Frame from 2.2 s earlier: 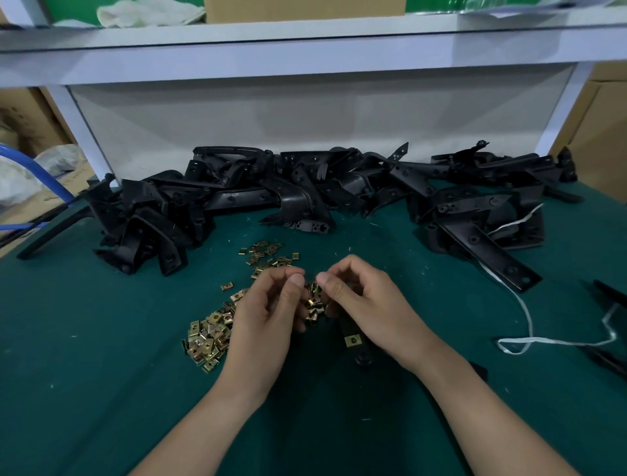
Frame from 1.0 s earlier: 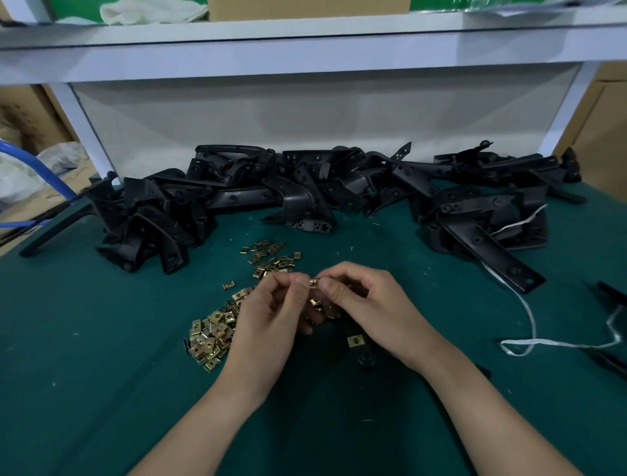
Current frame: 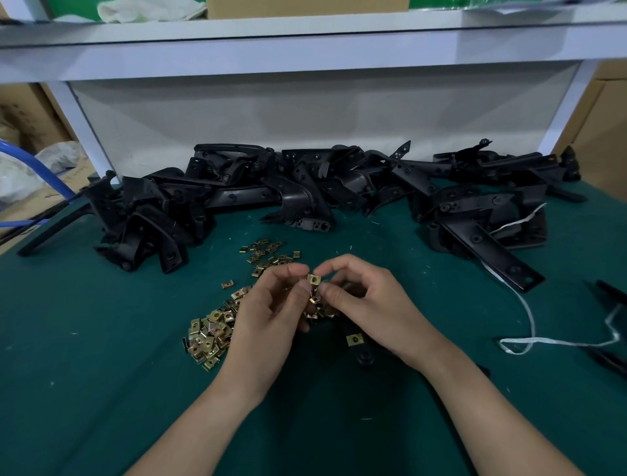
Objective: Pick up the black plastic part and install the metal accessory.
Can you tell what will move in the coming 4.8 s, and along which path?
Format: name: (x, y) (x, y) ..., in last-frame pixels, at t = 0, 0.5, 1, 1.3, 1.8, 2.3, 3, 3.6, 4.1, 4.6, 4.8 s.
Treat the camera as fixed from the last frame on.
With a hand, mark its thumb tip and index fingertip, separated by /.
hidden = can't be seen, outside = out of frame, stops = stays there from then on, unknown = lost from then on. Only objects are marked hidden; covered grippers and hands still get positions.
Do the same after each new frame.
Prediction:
black plastic bracket: (355, 332) (354, 332) (353, 329) (354, 331) (353, 331) (353, 328) (351, 326) (352, 325) (350, 327) (348, 321) (344, 319)
small brass clip: (315, 280) (313, 279) (312, 279) (313, 279) (313, 280) (315, 282) (335, 308) (335, 310) (334, 312) (333, 301) (330, 299)
left hand: (304, 284)/(311, 273) (304, 281)/(315, 273) (303, 281)/(312, 272) (302, 285)/(314, 273) (303, 283)/(315, 273) (303, 282)/(312, 286) (327, 304)/(336, 302) (325, 301)/(342, 300) (325, 300)/(342, 301) (314, 293)/(324, 284) (314, 297)/(336, 293)
right hand: (319, 286)/(312, 274) (317, 283)/(312, 274) (328, 274)/(312, 273) (319, 282)/(312, 277) (319, 281)/(313, 279) (331, 266)/(318, 272) (347, 261)/(329, 257) (347, 259)/(329, 260) (342, 260)/(324, 262) (348, 250)/(329, 248) (347, 246)/(327, 239)

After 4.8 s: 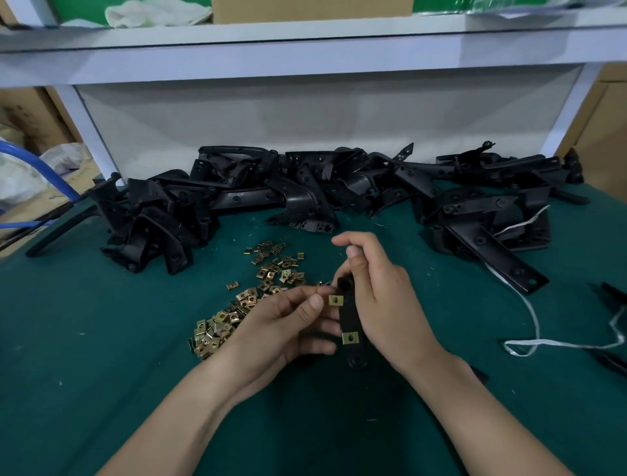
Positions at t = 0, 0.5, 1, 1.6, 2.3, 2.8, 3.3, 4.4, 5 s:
black plastic bracket: (350, 320) (347, 326) (345, 330) (340, 332) (336, 335) (339, 329) (338, 330) (350, 322) (343, 335)
small brass clip: (336, 300) (332, 305) (331, 309) (331, 312) (331, 314) (335, 309) (334, 311) (346, 302) (338, 314)
left hand: (320, 299)/(341, 295) (322, 304)/(350, 307) (326, 307)/(348, 317) (327, 309)/(349, 317) (330, 314)/(350, 324) (326, 305)/(352, 312) (328, 305)/(351, 314) (345, 332)/(356, 320) (329, 309)/(349, 327)
right hand: (352, 248)/(333, 241) (348, 246)/(330, 230) (346, 248)/(326, 235) (341, 253)/(318, 237) (336, 267)/(314, 244) (351, 254)/(333, 239) (348, 263)/(331, 245) (362, 256)/(344, 239) (348, 262)/(325, 243)

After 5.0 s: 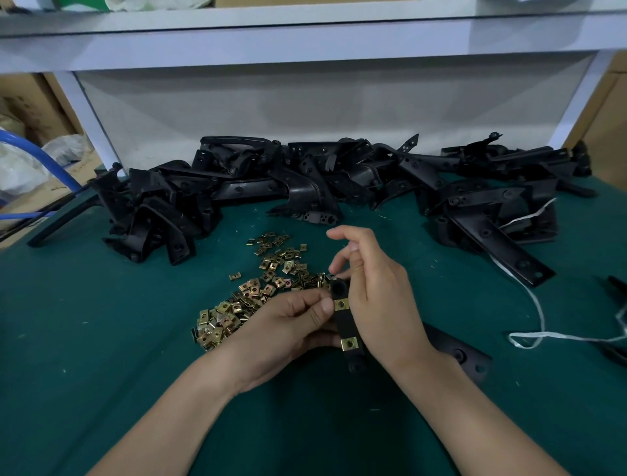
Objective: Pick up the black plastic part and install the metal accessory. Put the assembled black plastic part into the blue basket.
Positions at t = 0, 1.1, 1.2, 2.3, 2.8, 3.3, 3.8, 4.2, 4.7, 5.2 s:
black plastic bracket: (347, 325) (351, 327) (351, 328) (362, 300) (357, 297) (363, 306) (584, 458) hidden hidden hidden
small brass clip: (342, 304) (348, 306) (348, 307) (348, 258) (343, 254) (346, 259) (565, 363) hidden hidden hidden
left hand: (333, 300)/(353, 317) (341, 304)/(344, 317) (343, 304)/(345, 319) (342, 296)/(334, 314) (337, 294)/(325, 304) (336, 306)/(321, 310) outside/(495, 458) unknown
right hand: (352, 253)/(328, 233) (354, 256)/(332, 239) (352, 257)/(332, 239) (375, 216)/(351, 213) (356, 269)/(333, 253) (364, 276)/(333, 259) (583, 411)/(532, 364) unknown

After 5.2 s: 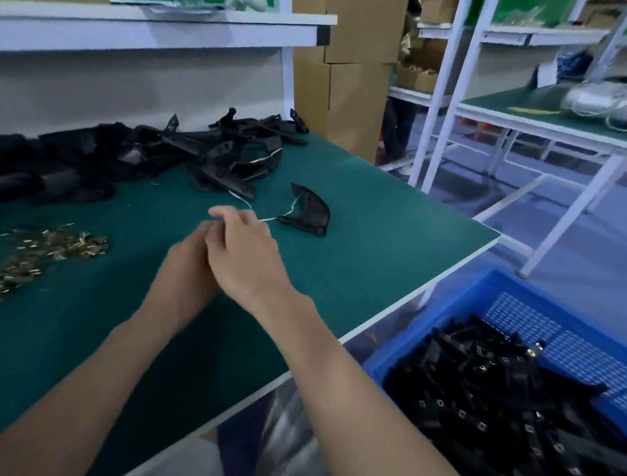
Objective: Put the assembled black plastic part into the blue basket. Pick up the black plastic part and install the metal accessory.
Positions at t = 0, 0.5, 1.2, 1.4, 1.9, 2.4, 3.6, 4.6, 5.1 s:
black plastic bracket: (221, 178) (221, 178) (221, 178) (221, 178) (221, 178) (221, 178) (222, 185) (110, 210) (110, 213)
pile of brass clips: (39, 253) outside outside outside outside outside outside stops
white string: (252, 212) (252, 212) (252, 212) (252, 212) (252, 212) (252, 212) (239, 222) stops
left hand: (218, 260)/(226, 238) (51, 281)/outside (50, 258)/(19, 242) (50, 258)/(22, 243) (59, 243)/(54, 231) (62, 239)/(59, 237) (61, 239)/(56, 236) (26, 221)/(53, 228) (20, 220)/(47, 241)
right hand: (217, 226)/(213, 208) (73, 266)/(81, 234) (72, 233)/(59, 203) (75, 224)/(69, 202) (72, 229)/(59, 208) (135, 194)/(125, 171) (206, 189)/(216, 171) (117, 223)/(102, 187) (114, 225)/(100, 190)

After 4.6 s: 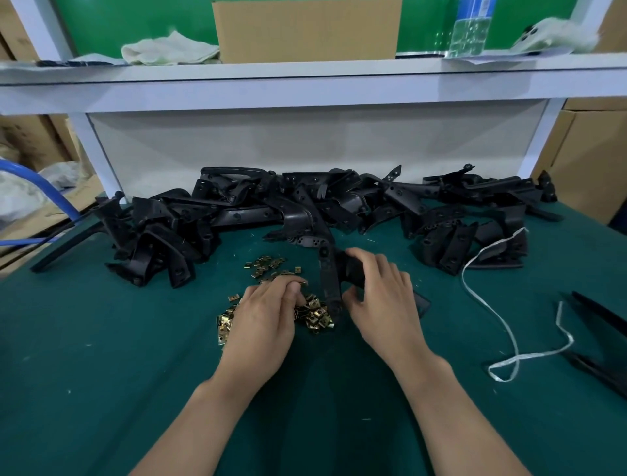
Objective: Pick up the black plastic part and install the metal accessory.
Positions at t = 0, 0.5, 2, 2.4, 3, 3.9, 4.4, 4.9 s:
black plastic bracket: (348, 275) (346, 278) (371, 313) stops
small brass clip: (300, 286) (300, 291) (337, 303) (337, 302) (338, 306) (335, 310) stops
left hand: (292, 284)/(305, 291) (289, 281)/(298, 306) (327, 297)/(341, 312) (326, 297)/(342, 312) (330, 298)/(341, 317) (372, 311)/(357, 339) (361, 312)/(347, 349) (361, 313)/(345, 351)
right hand: (350, 291)/(351, 251) (347, 293)/(347, 252) (377, 322)/(368, 286) (376, 322)/(368, 287) (375, 325)/(365, 290) (373, 327)/(363, 291) (369, 331)/(360, 294) (369, 331)/(358, 294)

